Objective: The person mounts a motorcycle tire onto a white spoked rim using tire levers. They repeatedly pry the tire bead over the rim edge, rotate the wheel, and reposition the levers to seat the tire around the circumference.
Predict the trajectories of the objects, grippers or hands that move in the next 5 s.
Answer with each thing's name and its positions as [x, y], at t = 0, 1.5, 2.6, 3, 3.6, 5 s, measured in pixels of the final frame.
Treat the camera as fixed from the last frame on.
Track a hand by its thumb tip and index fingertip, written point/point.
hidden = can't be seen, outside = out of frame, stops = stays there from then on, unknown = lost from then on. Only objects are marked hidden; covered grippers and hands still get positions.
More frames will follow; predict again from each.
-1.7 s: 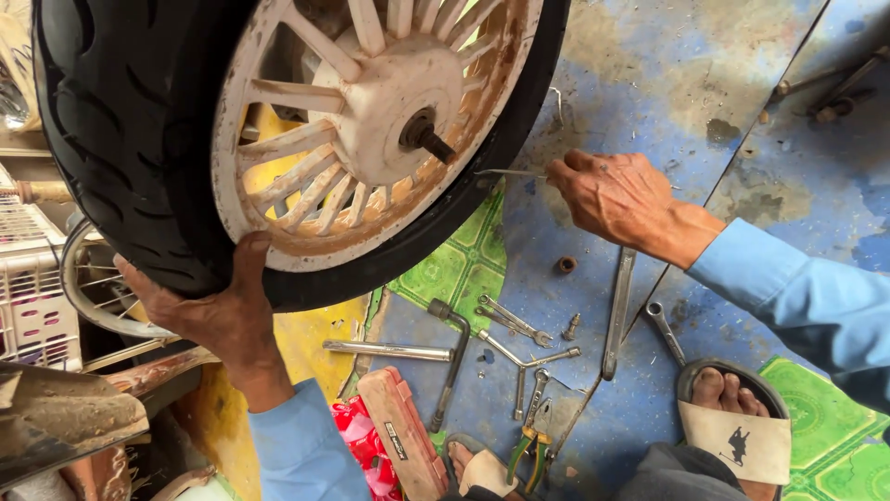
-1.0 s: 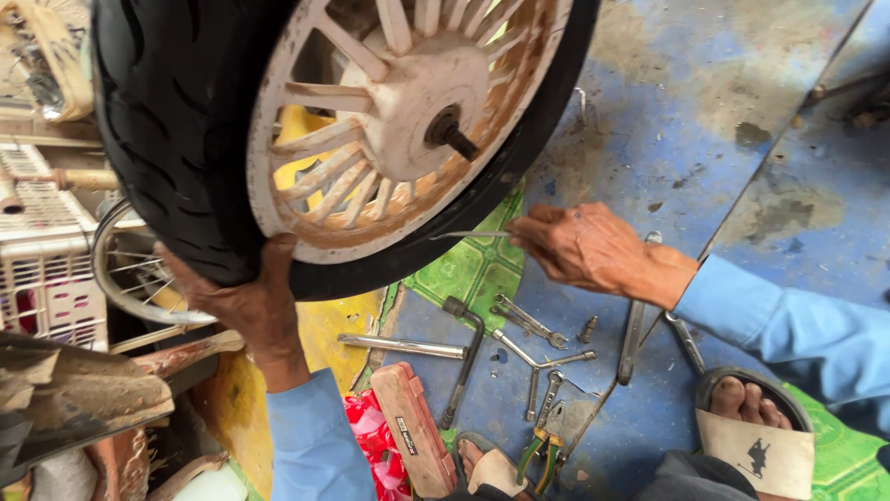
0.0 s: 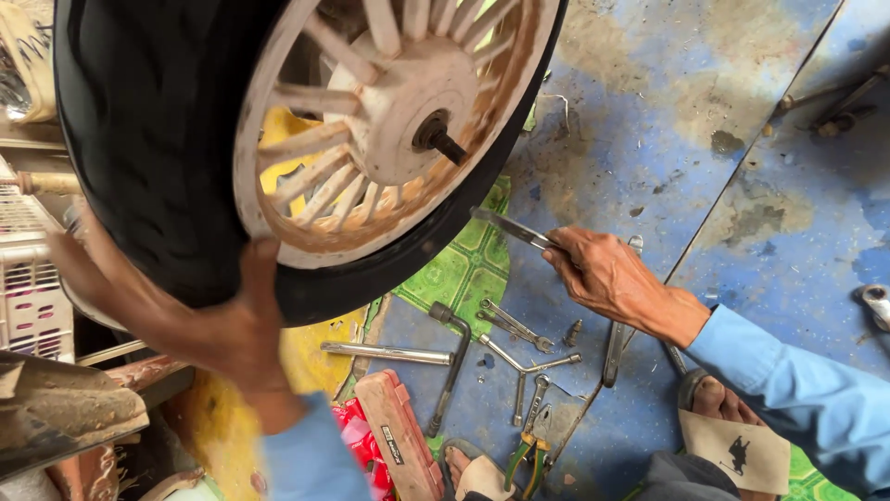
white spoked motorcycle wheel with black tire: [327, 125] [350, 111] [329, 127] [340, 127] [310, 130] [338, 137]
flat steel tire lever: [542, 242] [497, 276] [477, 275] [436, 296] [401, 287] [495, 157]
left hand: [279, 239]/[92, 231] [316, 306]/[214, 302] [367, 289]/[316, 275] [365, 276]/[330, 258] [365, 278]/[353, 260] [389, 290]/[354, 267]
right hand: [548, 253]/[551, 246] [500, 289]/[505, 274] [475, 285]/[478, 270] [434, 306]/[435, 302] [393, 293]/[395, 281] [425, 220]/[449, 202]

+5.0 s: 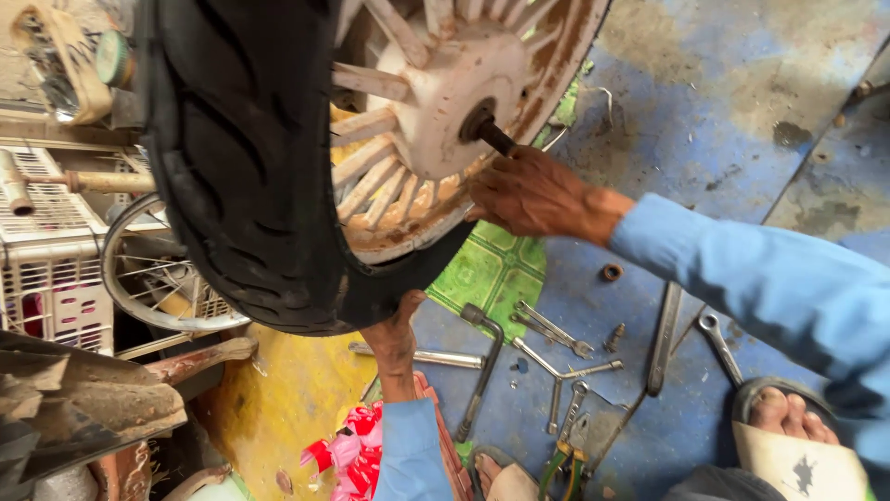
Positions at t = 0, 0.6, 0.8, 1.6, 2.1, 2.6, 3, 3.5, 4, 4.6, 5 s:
flat steel tire lever: [540, 150] [532, 263] [507, 286] [451, 274] [448, 284] [453, 279] [457, 260] [466, 230] [517, 272] [479, 279] [478, 272]
left hand: [424, 289]/[389, 264] [371, 290]/[310, 268] [355, 290]/[283, 277] [407, 271]/[378, 242] [404, 270]/[381, 246] [405, 271]/[382, 245] [415, 283]/[393, 254] [425, 289]/[401, 271] [373, 286]/[307, 263] [431, 270]/[407, 247] [426, 273]/[410, 250]
right hand: [465, 216]/[489, 198] [541, 272]/[532, 269] [512, 293]/[500, 273] [446, 281]/[441, 259] [452, 293]/[445, 271] [457, 289]/[446, 268] [470, 271]/[477, 281] [480, 228]/[501, 216] [528, 278]/[527, 274] [482, 288]/[478, 266] [477, 282]/[473, 260]

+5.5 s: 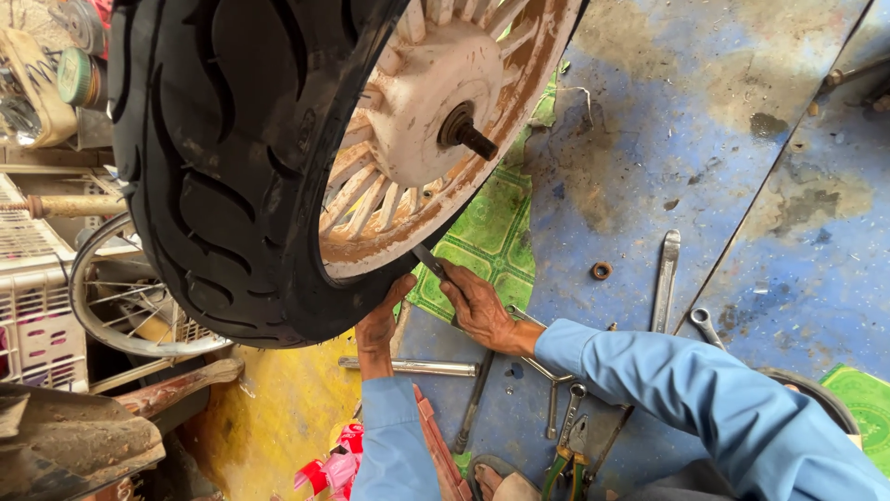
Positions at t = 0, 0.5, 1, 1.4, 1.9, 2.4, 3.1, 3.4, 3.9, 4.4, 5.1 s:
flat steel tire lever: [445, 276] [456, 260] [457, 218] [490, 218] [491, 288] [461, 293] [441, 286] [447, 279] [427, 287] [420, 275] [437, 278]
left hand: [413, 281]/[399, 260] [416, 282]/[403, 261] [427, 283]/[395, 254] [401, 291]/[355, 262] [337, 298]/[268, 275] [397, 284]/[384, 259] [395, 285]/[380, 254] [396, 284]/[381, 257] [394, 283]/[380, 257] [389, 281]/[375, 255] [400, 292]/[387, 260]
right hand: [440, 282]/[437, 259] [467, 282]/[476, 269] [473, 212]/[476, 202] [501, 210]/[514, 208] [496, 302]/[489, 284] [462, 305]/[457, 282] [444, 299]/[436, 273] [456, 295]/[447, 277] [425, 295]/[423, 283] [416, 283]/[411, 263] [441, 292]/[453, 297]

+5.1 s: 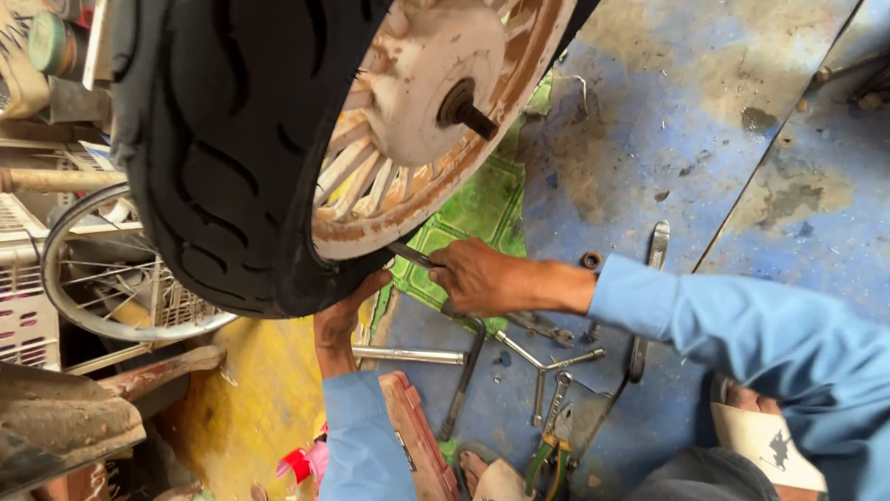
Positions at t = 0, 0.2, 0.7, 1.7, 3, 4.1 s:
flat steel tire lever: [428, 263] [425, 245] [449, 212] [496, 268] [429, 296] [413, 278]
left hand: [390, 278]/[377, 245] [397, 283]/[382, 247] [402, 282]/[379, 251] [320, 279]/[163, 265] [374, 265]/[355, 232] [374, 258]/[355, 229]
right hand: [432, 278]/[443, 283] [445, 249]/[463, 256] [445, 219]/[467, 195] [504, 281]/[496, 258] [445, 297]/[431, 272] [416, 291]/[405, 274]

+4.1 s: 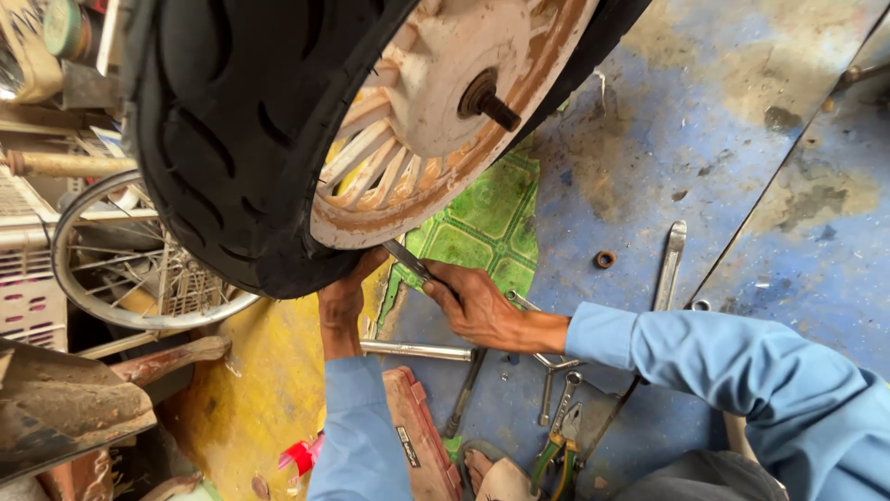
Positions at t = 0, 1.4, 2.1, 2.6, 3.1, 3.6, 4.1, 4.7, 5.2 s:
white spoked motorcycle wheel with black tire: [370, 114] [462, 180] [252, 264] [280, 227] [247, 269] [330, 193] [452, 79] [425, 95] [429, 82]
flat steel tire lever: [424, 273] [439, 296] [416, 295] [446, 259] [457, 235] [469, 210] [481, 183] [598, 196] [472, 281]
left hand: [385, 252]/[367, 221] [393, 218]/[375, 172] [363, 216]/[351, 169] [398, 217]/[386, 165] [370, 231]/[356, 180] [360, 246]/[337, 199] [398, 261]/[370, 209] [360, 236]/[332, 193] [343, 202]/[306, 163]
right hand: [427, 285]/[416, 268] [432, 307]/[442, 291] [411, 283]/[413, 301] [441, 274]/[457, 267] [511, 220]/[544, 191] [493, 157]/[523, 136] [473, 195]/[482, 189] [568, 207]/[591, 223] [487, 296]/[481, 274]

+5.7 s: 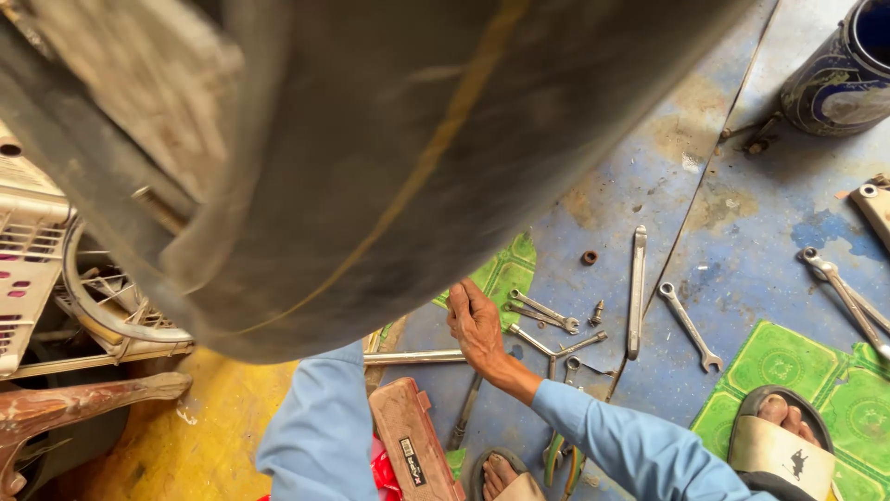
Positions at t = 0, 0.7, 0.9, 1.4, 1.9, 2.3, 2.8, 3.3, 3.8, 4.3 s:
white spoked motorcycle wheel with black tire: hidden hidden hidden hidden hidden [209, 324] [504, 107] [495, 95] [497, 65] [502, 71]
flat steel tire lever: [460, 284] [451, 306] [463, 311] [495, 274] [525, 240] [548, 214] [707, 223] [793, 257] [760, 257] [760, 257]
left hand: [387, 207]/[360, 186] [389, 213]/[364, 195] [395, 203]/[370, 185] [391, 200]/[366, 186] [404, 243]/[377, 230] [422, 237]/[391, 225] [440, 191]/[391, 184] [449, 179]/[364, 182] [445, 175]/[361, 172] [436, 181]/[357, 174]
right hand: [453, 287]/[447, 300] [437, 287]/[432, 309] [472, 281]/[471, 297] [584, 198]/[545, 172] [567, 156]/[575, 152] [552, 210]/[572, 230] [685, 224]/[728, 256] [785, 258]/[817, 262] [605, 74]/[647, 2] [576, 19]/outside

